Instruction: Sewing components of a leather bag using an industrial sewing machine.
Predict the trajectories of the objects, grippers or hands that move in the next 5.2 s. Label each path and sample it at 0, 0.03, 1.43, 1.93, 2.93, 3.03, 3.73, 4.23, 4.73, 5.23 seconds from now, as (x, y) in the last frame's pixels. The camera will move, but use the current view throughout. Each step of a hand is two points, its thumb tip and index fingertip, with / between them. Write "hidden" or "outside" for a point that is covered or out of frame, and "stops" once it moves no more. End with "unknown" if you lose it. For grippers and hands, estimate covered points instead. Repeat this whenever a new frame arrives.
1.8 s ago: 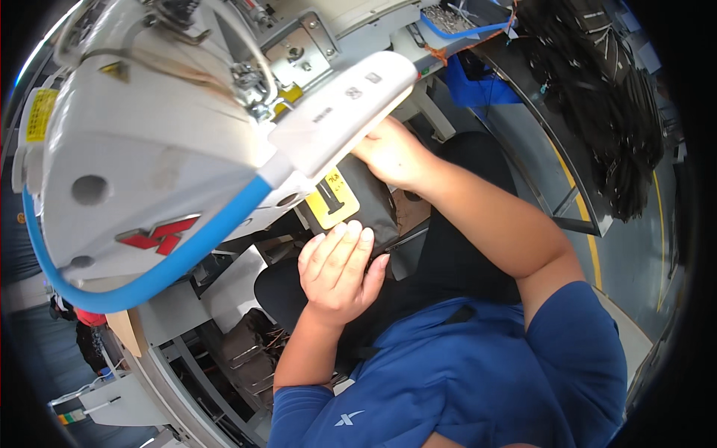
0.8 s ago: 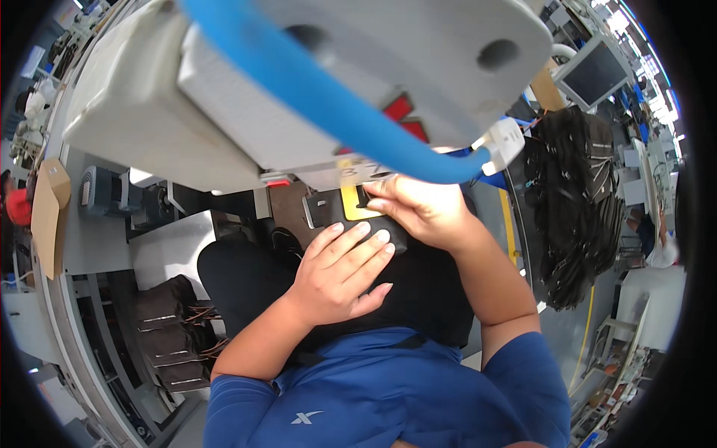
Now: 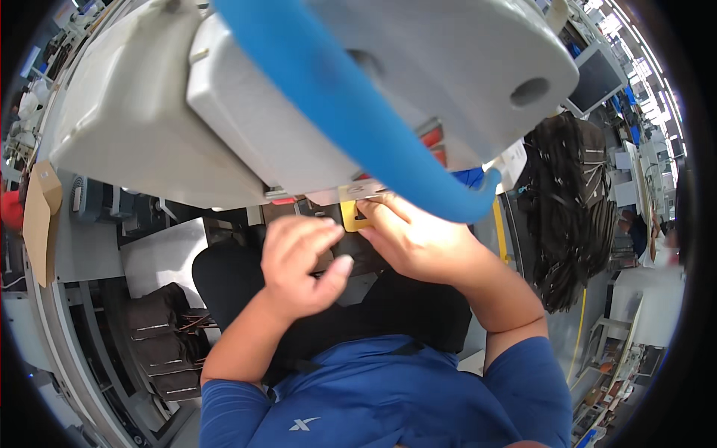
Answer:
dark brown zippered pouch with plaid lining: (358, 249) (359, 249) (351, 263) (337, 254) hidden hidden (335, 240) (330, 230) (334, 249) (334, 256)
left hand: (353, 264)/(348, 240) (340, 248)/(333, 226) (320, 223)/(334, 193) (321, 225)/(332, 203) (329, 236)/(349, 205) (331, 239)/(353, 208) (296, 209)/(303, 181) (298, 207)/(303, 176) (318, 231)/(337, 196) (332, 233)/(348, 216)
right hand: (372, 232)/(368, 212) (370, 235)/(371, 214) (363, 245)/(362, 216) (361, 250)/(363, 218) (364, 254)/(366, 222) (365, 254)/(367, 223) (368, 252)/(370, 221) (361, 253)/(366, 218) (351, 264)/(359, 247) (350, 265)/(353, 234)

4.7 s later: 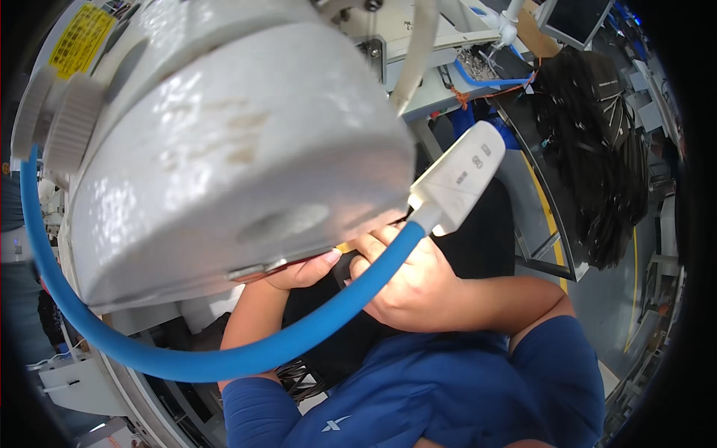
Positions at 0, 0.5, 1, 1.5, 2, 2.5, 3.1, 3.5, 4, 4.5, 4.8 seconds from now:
dark brown zippered pouch with plaid lining: (345, 268) (345, 276) (344, 278) (349, 270) (360, 242) (367, 243) (378, 269) (385, 280) (373, 326) stops
thread snips on an orange cord: (445, 76) hidden hidden hidden hidden hidden hidden hidden hidden hidden (357, 298)
left hand: (331, 251)/(341, 212) (339, 254)/(351, 233) (341, 255)/(359, 225) (341, 244)/(357, 221) (345, 227)/(348, 220) (343, 235)/(333, 229) (367, 280)/(362, 303) (378, 317)/(367, 337) (372, 361)/(349, 375) (373, 363)/(347, 374) (378, 364)/(349, 375)
right hand: (362, 281)/(365, 264) (361, 282)/(356, 254) (365, 280)/(359, 253) (371, 275)/(365, 251) (377, 258)/(391, 252) (390, 234)/(406, 224) (399, 247)/(426, 262) (431, 190)/(440, 192) (439, 94)/(450, 89) (456, 118)/(455, 122) (461, 221)/(442, 218)

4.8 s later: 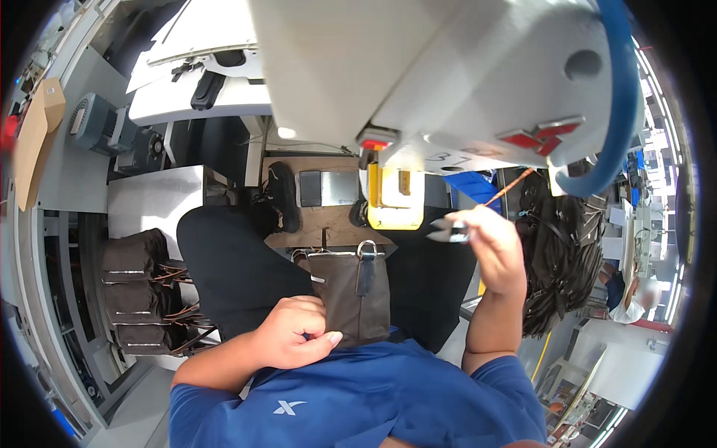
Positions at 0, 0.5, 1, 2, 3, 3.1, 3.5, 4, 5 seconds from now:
dark brown zippered pouch with plaid lining: (351, 297) (349, 299) (356, 303) (366, 310) (399, 332) (399, 330) stops
thread snips on an orange cord: (450, 231) (401, 237) (387, 230) hidden hidden hidden hidden hidden hidden
left hand: (340, 338)/(303, 341) (343, 342)/(309, 346) (348, 347)/(311, 350) (351, 351)/(321, 353) (378, 302)/(363, 304) (377, 303)/(365, 303) (371, 314)/(367, 309) (378, 314)/(368, 315) (373, 308)/(364, 309)
right hand: (470, 227)/(457, 217) (415, 252)/(412, 222) (402, 242)/(405, 215) (408, 248)/(396, 255) (410, 301)/(407, 302) (413, 306)/(409, 303) (415, 323)/(410, 310) (413, 307)/(412, 309) (418, 311)/(411, 307)

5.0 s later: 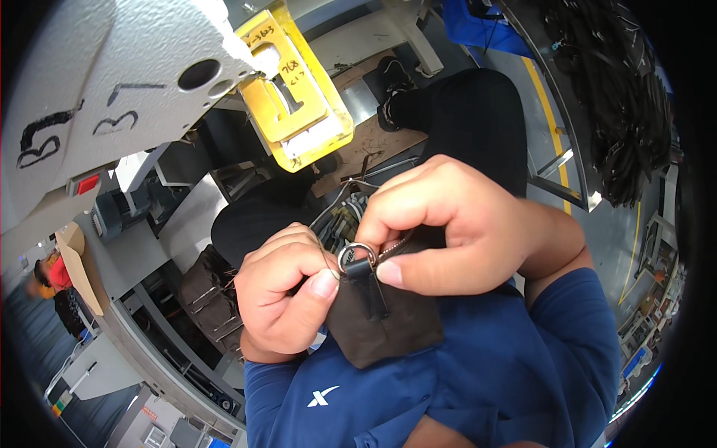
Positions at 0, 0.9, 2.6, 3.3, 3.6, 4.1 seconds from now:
right hand: (388, 272)/(387, 261) (394, 280)/(380, 266) (397, 276)/(380, 262) (395, 250)/(399, 255) (395, 251)/(398, 257) (391, 260)/(391, 263)

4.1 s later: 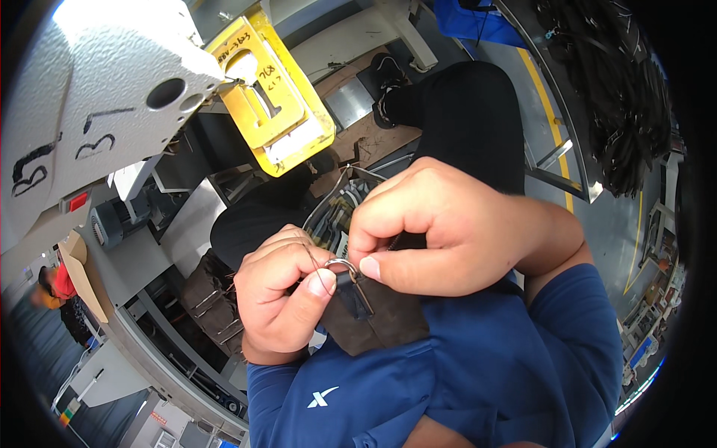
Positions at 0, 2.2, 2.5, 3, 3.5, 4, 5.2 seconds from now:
dark brown zippered pouch with plaid lining: (367, 283) (378, 307) (378, 307) (379, 304) (375, 298) (372, 295) (369, 299)
left hand: (334, 278)/(333, 269) (319, 284)/(335, 272) (319, 284)/(336, 271) (320, 283)/(336, 268) (313, 282)/(330, 264) (324, 280)/(324, 267) (321, 284)/(316, 277)
right hand: (377, 263)/(379, 265) (374, 285)/(377, 267) (373, 284)/(376, 267) (376, 283)/(379, 268) (395, 277)/(380, 262) stops

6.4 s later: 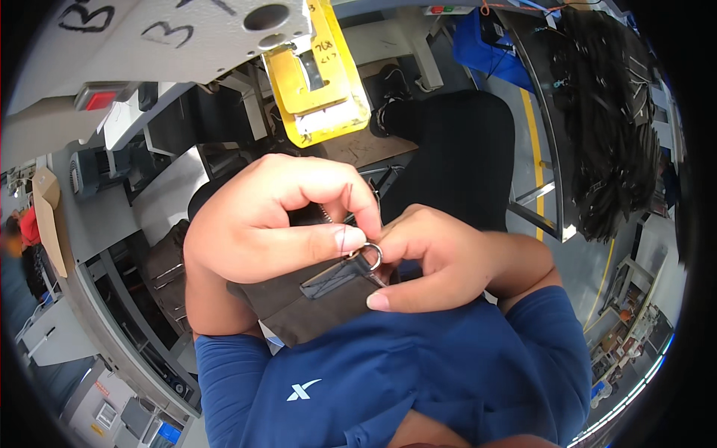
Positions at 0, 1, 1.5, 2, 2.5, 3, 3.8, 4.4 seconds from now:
dark brown zippered pouch with plaid lining: (319, 289) (344, 275) (359, 262) (308, 274) (309, 235) (311, 256) (344, 280) (273, 238)
left hand: (356, 245)/(363, 234) (339, 220)/(353, 211) (338, 262)/(335, 235) (258, 361)/(254, 323) (251, 217)/(252, 220) (255, 249)/(267, 196) (263, 288)/(274, 189) (194, 238)/(198, 214)
right hand: (379, 304)/(371, 290) (395, 272)/(389, 256) (401, 264)/(397, 253) (381, 269)/(376, 253) (389, 266)/(393, 256) (386, 327)/(399, 315) (400, 384)/(416, 367) (358, 268)/(367, 253)

